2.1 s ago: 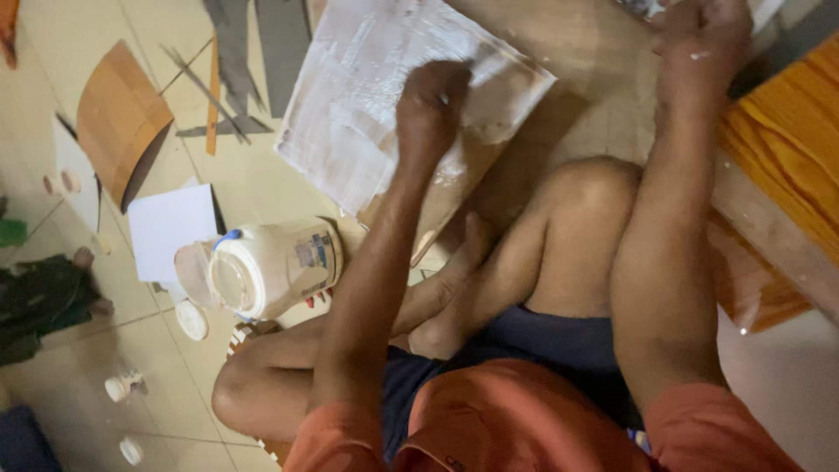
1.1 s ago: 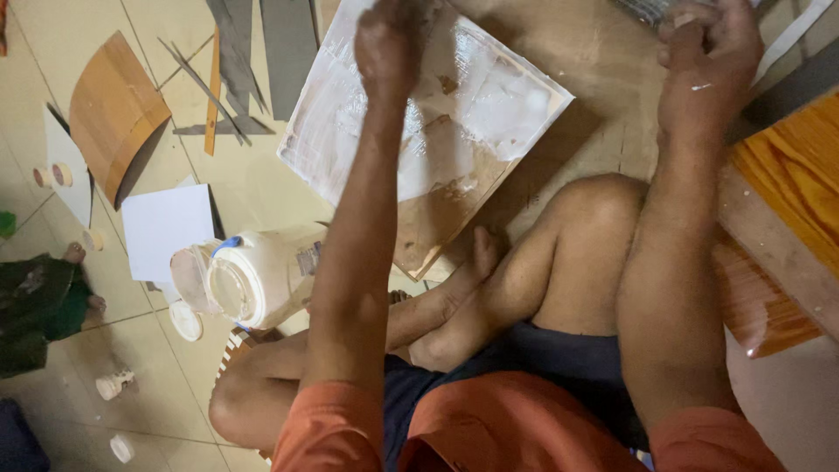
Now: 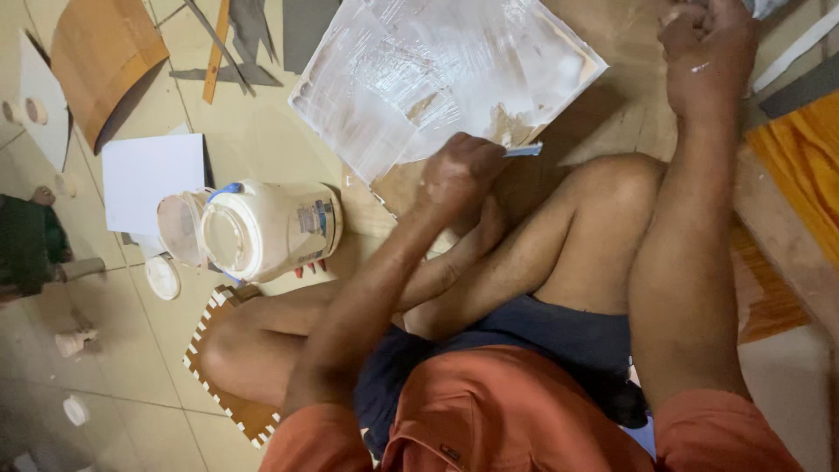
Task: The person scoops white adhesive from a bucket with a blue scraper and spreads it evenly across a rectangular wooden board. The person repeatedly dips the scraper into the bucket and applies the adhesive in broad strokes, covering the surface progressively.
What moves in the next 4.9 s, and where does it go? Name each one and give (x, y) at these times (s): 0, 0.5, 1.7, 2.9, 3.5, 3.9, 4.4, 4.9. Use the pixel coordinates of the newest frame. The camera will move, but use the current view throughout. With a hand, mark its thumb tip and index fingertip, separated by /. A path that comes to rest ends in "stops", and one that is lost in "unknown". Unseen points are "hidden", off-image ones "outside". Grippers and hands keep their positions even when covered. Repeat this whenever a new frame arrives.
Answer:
blue plastic scraper: (519, 151) hidden (443, 158) (407, 159) (403, 160) (413, 207) (401, 164) (452, 214)
left hand: (491, 159)/(500, 148) (436, 52)/(444, 61) (428, 164)/(423, 160) (396, 171)/(392, 173) (392, 186)/(389, 168) (415, 230)/(413, 208) (375, 177)/(382, 171) (446, 243)/(443, 234)
right hand: (679, 18)/(676, 11) (694, 34)/(689, 25) unknown

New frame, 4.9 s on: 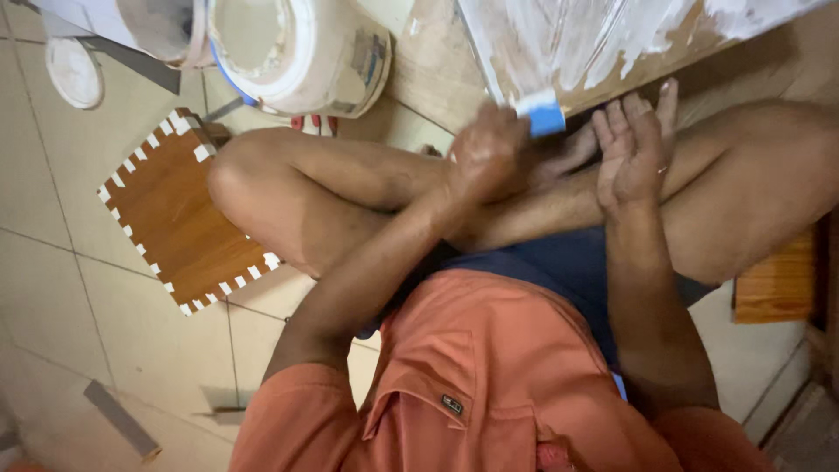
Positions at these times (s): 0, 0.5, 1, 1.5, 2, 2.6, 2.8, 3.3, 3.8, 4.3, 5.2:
blue plastic scraper: (537, 115) (520, 32) (455, 57) (396, 35) (211, 11) (224, 62) (175, 42) (158, 17) outside outside outside
left hand: (513, 147)/(515, 135) (492, 56)/(496, 51) (442, 81)/(446, 75) (369, 50)/(381, 25) (180, 13)/outside (205, 66)/(205, 53) (160, 57)/(162, 51) (129, 7)/(129, 9) outside outside (240, 7)/outside
right hand: (643, 109)/(669, 84) (641, 109)/(670, 86) (650, 106)/(677, 79) (655, 105)/(671, 63) (621, 101)/(662, 71) (620, 94)/(669, 59) (621, 94)/(670, 60) (616, 97)/(660, 63) (614, 102)/(661, 70) (607, 108)/(655, 74) (604, 108)/(650, 75)

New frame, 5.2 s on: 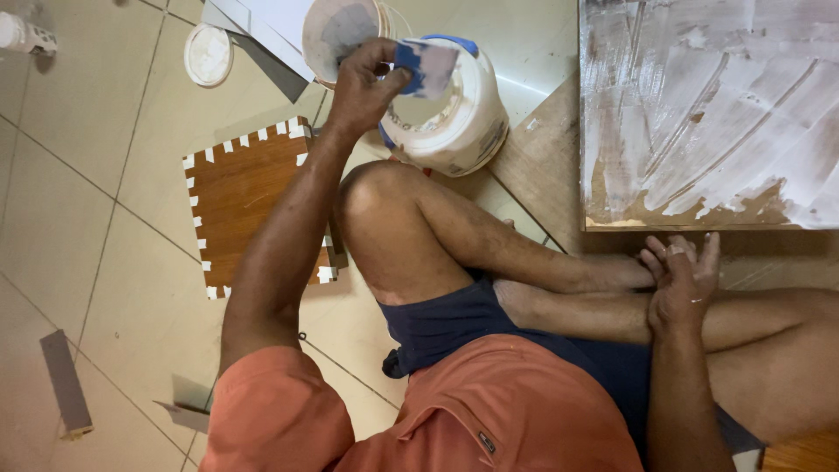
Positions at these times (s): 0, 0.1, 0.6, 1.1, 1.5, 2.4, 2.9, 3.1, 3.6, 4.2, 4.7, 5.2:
blue plastic scraper: (425, 68) (417, 60) (437, 73) (437, 95) hidden hidden hidden (422, 109) (418, 86) (389, 48) (544, 125) (604, 169)
left hand: (407, 72)/(408, 64) (402, 73)/(403, 67) (409, 68)/(412, 73) (407, 96)/(408, 99) (433, 107)/(433, 111) (425, 128)/(426, 134) (409, 120)/(410, 127) (405, 102)/(415, 107) (394, 87)/(405, 78) (371, 62)/(377, 64) (535, 119)/(537, 109) (607, 202)/(606, 196)
right hand: (673, 248)/(715, 233) (673, 248)/(716, 234) (671, 251)/(712, 236) (653, 277)/(701, 251) (463, 181)/(491, 123) (419, 155)/(460, 86) (429, 155)/(464, 83) (434, 154)/(467, 80) (440, 150)/(474, 75) (440, 137)/(479, 63) (561, 269)/(575, 239) (640, 252)/(651, 233)

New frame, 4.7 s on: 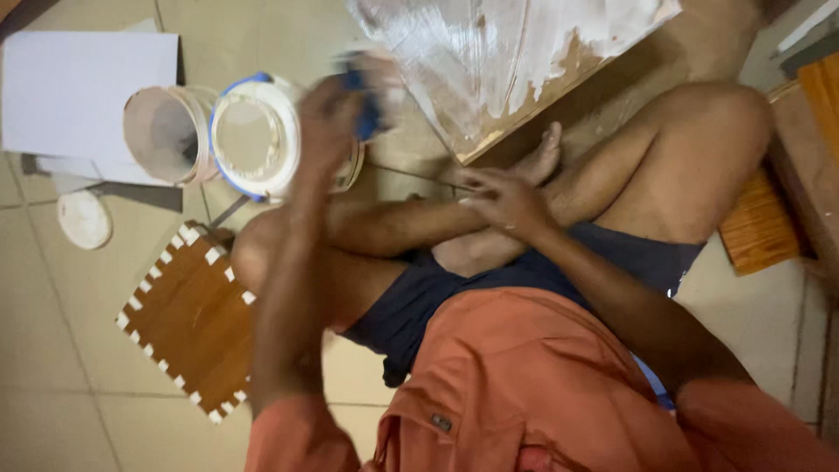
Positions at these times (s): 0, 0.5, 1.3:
blue plastic scraper: (370, 96) (451, 100) (458, 80)
left hand: (358, 96)/(355, 87) (472, 124)/(468, 119) (431, 84)/(436, 75)
right hand: (468, 202)/(464, 171) (525, 147)/(530, 125) (543, 138)/(536, 120)

